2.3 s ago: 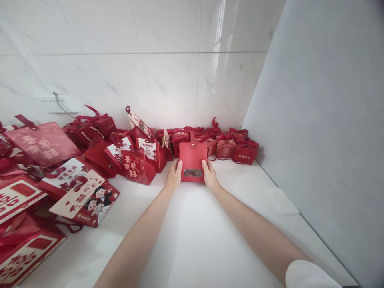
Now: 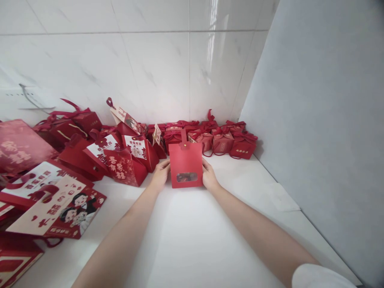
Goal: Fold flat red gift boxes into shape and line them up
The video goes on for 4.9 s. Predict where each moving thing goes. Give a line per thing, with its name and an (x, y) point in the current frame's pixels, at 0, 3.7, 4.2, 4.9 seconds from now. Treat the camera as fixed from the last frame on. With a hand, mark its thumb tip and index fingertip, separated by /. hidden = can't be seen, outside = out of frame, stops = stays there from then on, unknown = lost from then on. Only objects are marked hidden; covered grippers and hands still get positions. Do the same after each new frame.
red gift box with clear window and strap: (186, 165) (189, 159) (201, 160) (189, 164)
right hand: (197, 162)/(193, 159) (194, 178)/(198, 162) (200, 174)/(211, 158) (193, 183)/(198, 161)

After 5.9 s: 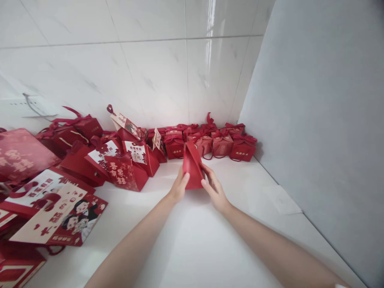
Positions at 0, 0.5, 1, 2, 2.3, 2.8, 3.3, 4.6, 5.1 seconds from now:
red gift box with clear window and strap: (193, 168) (189, 164) (192, 164) (187, 164) (179, 164) (203, 167) (201, 168) (190, 162) (190, 162)
left hand: (187, 172)/(188, 159) (177, 167)/(183, 163) (184, 167)/(186, 161) (176, 163)/(184, 162) (173, 164)/(187, 166) (190, 173)/(200, 173) (188, 170)/(199, 169) (182, 170)/(190, 168) (181, 171)/(191, 169)
right hand: (201, 181)/(202, 164) (199, 184)/(202, 164) (201, 176)/(202, 164) (200, 180)/(207, 161) (195, 190)/(204, 164) (197, 185)/(199, 170) (207, 179)/(199, 170) (205, 177)/(193, 167) (194, 179)/(191, 175)

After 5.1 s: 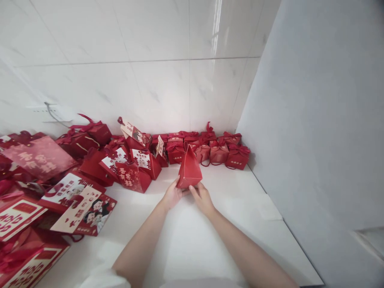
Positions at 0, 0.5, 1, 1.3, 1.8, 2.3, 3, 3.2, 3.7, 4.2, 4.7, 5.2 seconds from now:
red gift box with clear window and strap: (189, 170) (186, 166) (178, 194) (177, 197) (176, 191) (177, 190) (177, 191) (178, 191) stops
left hand: (181, 177)/(190, 175) (177, 175)/(182, 171) (168, 184)/(166, 162) (179, 185)/(183, 176) (175, 183)/(171, 186) (176, 183)/(173, 185) (177, 183)/(173, 184) (177, 183)/(172, 185) (175, 182)/(176, 181) (172, 174)/(177, 174) (171, 175)/(177, 175) (171, 179)/(176, 177)
right hand: (192, 185)/(189, 181) (194, 182)/(190, 178) (204, 168)/(198, 166) (184, 188)/(173, 180) (195, 179)/(189, 179) (193, 178)/(190, 181) (194, 179)/(194, 182) (194, 179)/(190, 175) (192, 178)/(184, 174) (185, 174)/(176, 175) (186, 175)/(173, 177) (185, 177)/(175, 174)

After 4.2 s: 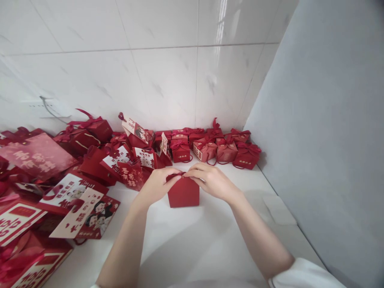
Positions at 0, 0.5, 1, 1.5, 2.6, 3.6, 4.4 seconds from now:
left hand: (180, 176)/(184, 176) (178, 178)/(184, 177) (178, 182)/(183, 180) (180, 182)/(182, 183) (183, 188)/(180, 192) (183, 191)/(176, 192) (180, 184)/(176, 174)
right hand: (193, 176)/(184, 178) (194, 178)/(180, 180) (194, 180)/(182, 177) (189, 184)/(187, 183) (187, 188)/(188, 190) (199, 183)/(199, 186) (196, 178)/(200, 183)

